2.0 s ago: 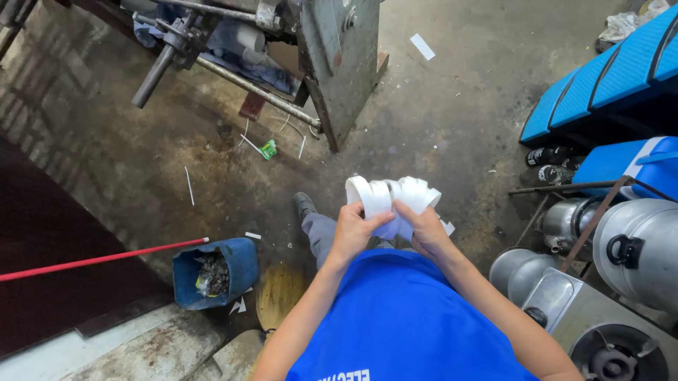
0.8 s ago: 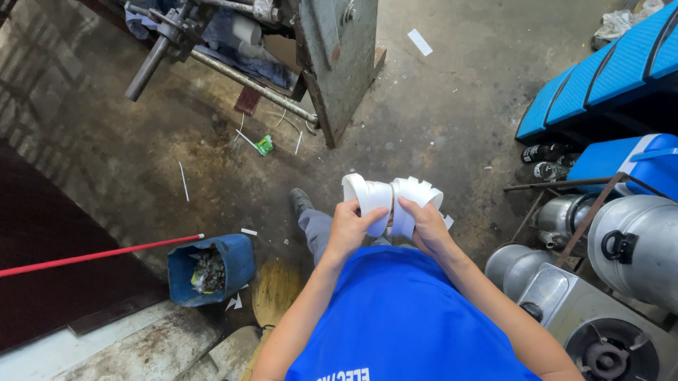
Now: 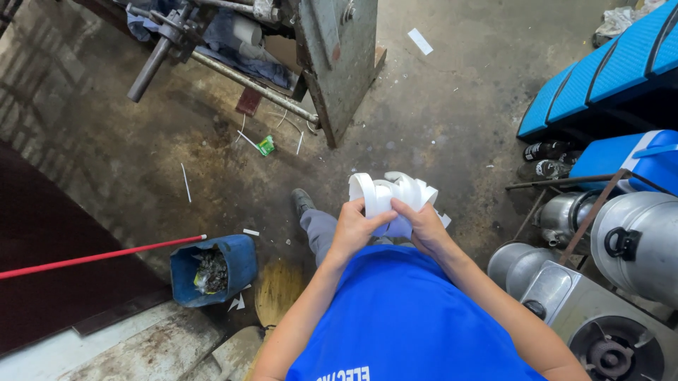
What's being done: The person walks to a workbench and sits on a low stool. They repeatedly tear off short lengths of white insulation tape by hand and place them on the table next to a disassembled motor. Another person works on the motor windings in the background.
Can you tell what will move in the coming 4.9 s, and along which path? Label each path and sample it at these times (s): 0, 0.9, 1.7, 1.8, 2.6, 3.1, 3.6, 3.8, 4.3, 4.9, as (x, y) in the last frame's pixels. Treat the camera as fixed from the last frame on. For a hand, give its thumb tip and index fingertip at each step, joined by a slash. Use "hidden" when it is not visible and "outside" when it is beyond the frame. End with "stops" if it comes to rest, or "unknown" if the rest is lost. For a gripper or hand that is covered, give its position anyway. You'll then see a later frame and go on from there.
left hand: (397, 215)/(385, 210) (388, 201)/(381, 208) (399, 203)/(386, 203) (399, 201)/(385, 203) (398, 204)/(390, 205) (402, 210)/(390, 200) (400, 210)/(393, 206) stops
right hand: (389, 196)/(390, 194) (395, 199)/(396, 196) (397, 191)/(396, 182) (399, 191)/(399, 183) (400, 191)/(396, 186) stops

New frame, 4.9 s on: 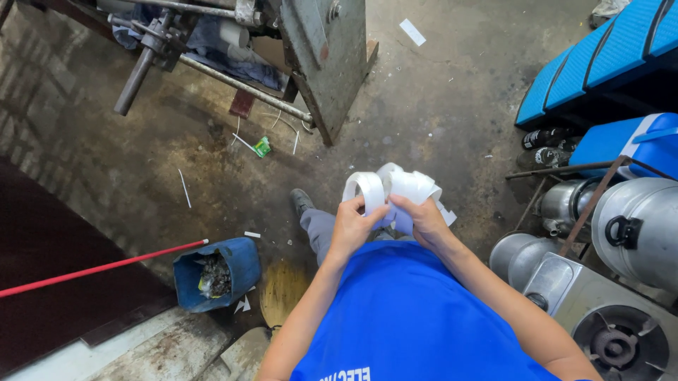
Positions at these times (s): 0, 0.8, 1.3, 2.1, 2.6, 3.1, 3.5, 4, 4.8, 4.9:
left hand: (390, 209)/(383, 207) (384, 207)/(379, 209) (389, 207)/(383, 213) (384, 205)/(382, 215) (381, 205)/(382, 209) (390, 205)/(390, 213) (400, 211)/(392, 207) (394, 203)/(388, 203) (390, 201)/(386, 202) (380, 198)/(382, 202)
right hand: (390, 194)/(391, 191) (395, 192)/(395, 179) (391, 196)/(392, 187) (401, 186)/(398, 175) (396, 193)/(394, 195) (387, 196)/(394, 180) (397, 195)/(399, 187) (394, 193)/(399, 173) stops

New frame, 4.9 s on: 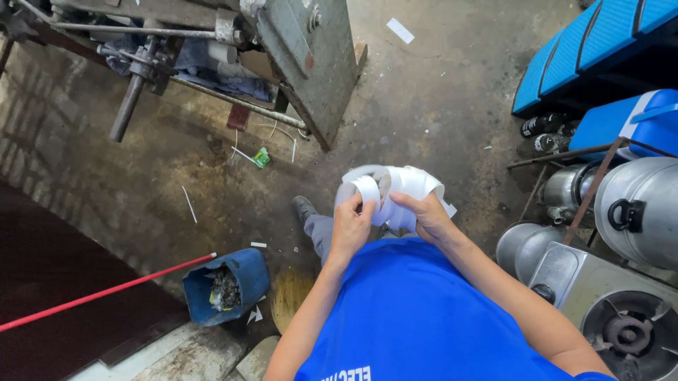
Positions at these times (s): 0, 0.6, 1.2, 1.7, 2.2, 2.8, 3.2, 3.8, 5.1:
bundle of curled white insulation strips: (394, 190) (393, 191) (393, 189) (391, 194) (398, 192) (423, 195) (458, 178) (554, 17) outside
left hand: (372, 203)/(375, 206) (382, 200)/(376, 199) (377, 196)/(373, 204) (393, 203)/(378, 200) (380, 204)/(376, 204) (411, 195)/(397, 198) (444, 181)/(449, 160) (542, 42)/(541, 8) outside
right hand: (386, 193)/(390, 172) (391, 183)/(392, 169) (387, 196)/(389, 184) (402, 182)/(393, 176) (390, 192)/(389, 197) (412, 185)/(408, 179) (440, 171)/(433, 165) (556, 6)/(549, 4) outside

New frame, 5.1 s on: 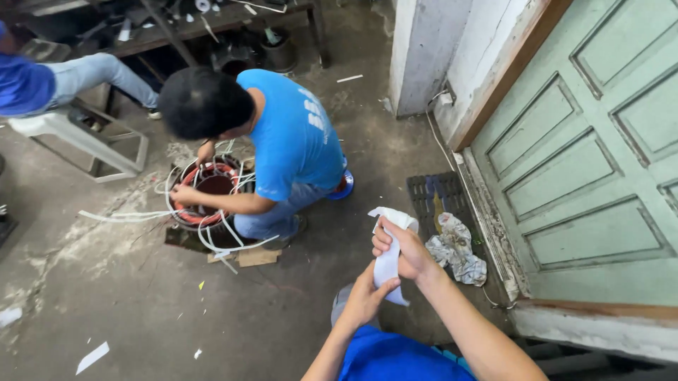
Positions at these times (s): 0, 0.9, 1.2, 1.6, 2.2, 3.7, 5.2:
bundle of curled white insulation strips: (390, 249) (382, 30) outside outside outside outside outside
left hand: (398, 279)/(393, 263) (381, 17)/(375, 23) outside outside outside outside outside
right hand: (380, 219)/(384, 229) (375, 54)/(381, 62) outside/(364, 5) outside outside outside outside

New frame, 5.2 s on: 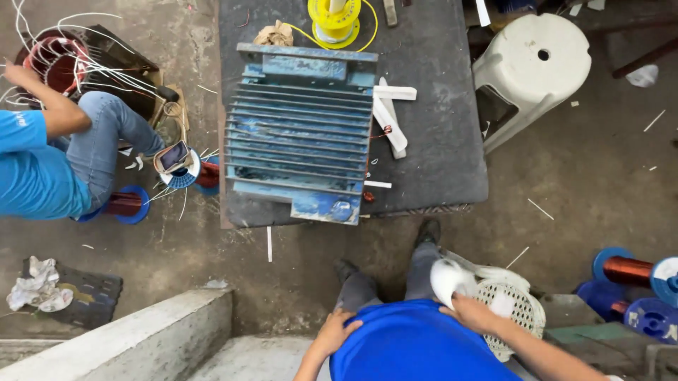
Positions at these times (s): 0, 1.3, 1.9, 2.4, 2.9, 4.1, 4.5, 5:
bundle of curled white insulation strips: (456, 286) (436, 232) (415, 141) (409, 157) (415, 158) stops
single white insulation strip: hidden hidden hidden hidden (409, 145) (427, 241) (430, 239) (430, 250)
low white plastic stool with lattice seat: (506, 309) hidden (428, 247) (428, 257) (441, 265) stops
left hand: (363, 321)/(358, 313) (432, 242)/(431, 251) (409, 234)/(401, 244) (405, 246)/(403, 244) (388, 248)/(387, 244) (437, 240)/(437, 233) (435, 241)/(437, 244) (432, 252)/(425, 244)
right hand: (437, 309)/(437, 297) (431, 259)/(438, 259) (425, 177)/(441, 158) (410, 166)/(421, 162) (413, 154)/(417, 142) (444, 250)/(437, 235) (439, 251)/(437, 235) (437, 248)/(431, 241)

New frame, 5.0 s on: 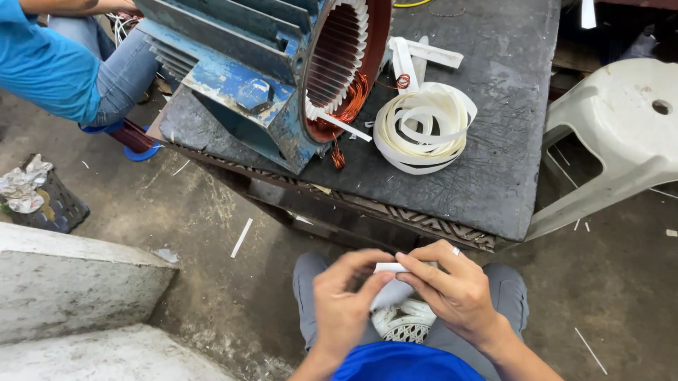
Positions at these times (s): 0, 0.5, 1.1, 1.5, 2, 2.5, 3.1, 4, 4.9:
single white insulation strip: (392, 271) (409, 292) (446, 313) (429, 299) (426, 289) (423, 221) (442, 237) (427, 240) (423, 240)
left hand: (392, 274)/(386, 257) (399, 279)/(389, 274) (397, 291)/(396, 309) (376, 306)/(367, 325) (414, 298)/(420, 315) (402, 274)/(417, 285) (415, 291)/(424, 312) (412, 290)/(428, 306) (408, 284)/(425, 298)
right hand: (404, 275)/(399, 257) (411, 281)/(402, 267) (414, 289)/(433, 307) (430, 301)/(450, 317) (426, 306)/(423, 284) (416, 297)/(413, 289) (410, 270)/(386, 271) (419, 256)/(392, 258) (416, 252)/(395, 256)

